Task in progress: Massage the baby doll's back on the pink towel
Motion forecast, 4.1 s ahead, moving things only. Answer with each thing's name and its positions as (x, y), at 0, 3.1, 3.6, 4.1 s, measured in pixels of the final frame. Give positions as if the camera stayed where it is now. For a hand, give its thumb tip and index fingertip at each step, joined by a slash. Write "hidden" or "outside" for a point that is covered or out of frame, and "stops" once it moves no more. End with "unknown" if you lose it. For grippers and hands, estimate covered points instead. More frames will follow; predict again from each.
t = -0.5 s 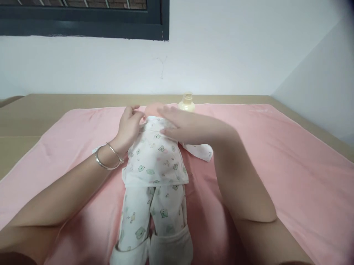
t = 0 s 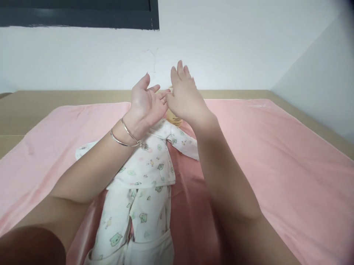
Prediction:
right hand: (170, 94)/(167, 71) outside unknown

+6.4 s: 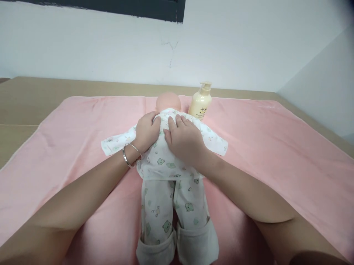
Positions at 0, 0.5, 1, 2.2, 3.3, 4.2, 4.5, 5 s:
left hand: (158, 117)/(162, 115) (162, 127)/(165, 127) (164, 126)/(164, 128) (163, 121)/(165, 126) (163, 121)/(163, 126) (162, 130)/(164, 138) (163, 123)/(164, 132) (163, 119)/(165, 118)
right hand: (166, 129)/(170, 117) (167, 125)/(176, 110) (171, 123)/(173, 118) (172, 128)/(168, 129) (170, 125)/(166, 125) (171, 122)/(170, 119) stops

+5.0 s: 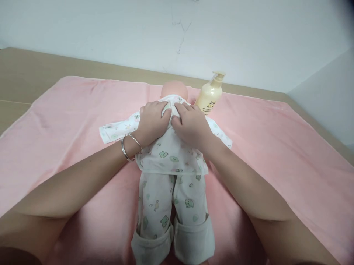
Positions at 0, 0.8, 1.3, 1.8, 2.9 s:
left hand: (168, 109)/(170, 109) (166, 110)/(170, 104) (166, 110)/(170, 105) (166, 111)/(170, 104) (179, 48)/(197, 60)
right hand: (176, 115)/(173, 112) (177, 112)/(173, 96) (176, 115)/(172, 97) (177, 113)/(170, 98) (202, 83)/(206, 68)

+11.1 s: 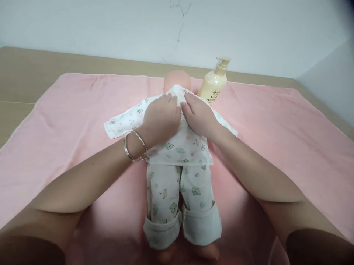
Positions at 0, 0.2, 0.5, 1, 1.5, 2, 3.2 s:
left hand: (178, 107)/(177, 109) (173, 100)/(170, 108) (175, 107)/(176, 109) (174, 108)/(176, 109) (169, 98)/(169, 106) (170, 102)/(170, 106) (172, 103)/(171, 106)
right hand: (183, 102)/(179, 104) (182, 108)/(178, 111) (182, 107)/(179, 100) (180, 101)/(178, 102) (180, 105)/(178, 100) (178, 107)/(181, 93) (178, 104)/(178, 103)

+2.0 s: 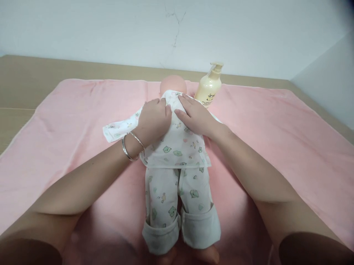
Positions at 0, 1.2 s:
right hand: (175, 111)/(178, 97) (175, 108)/(175, 106)

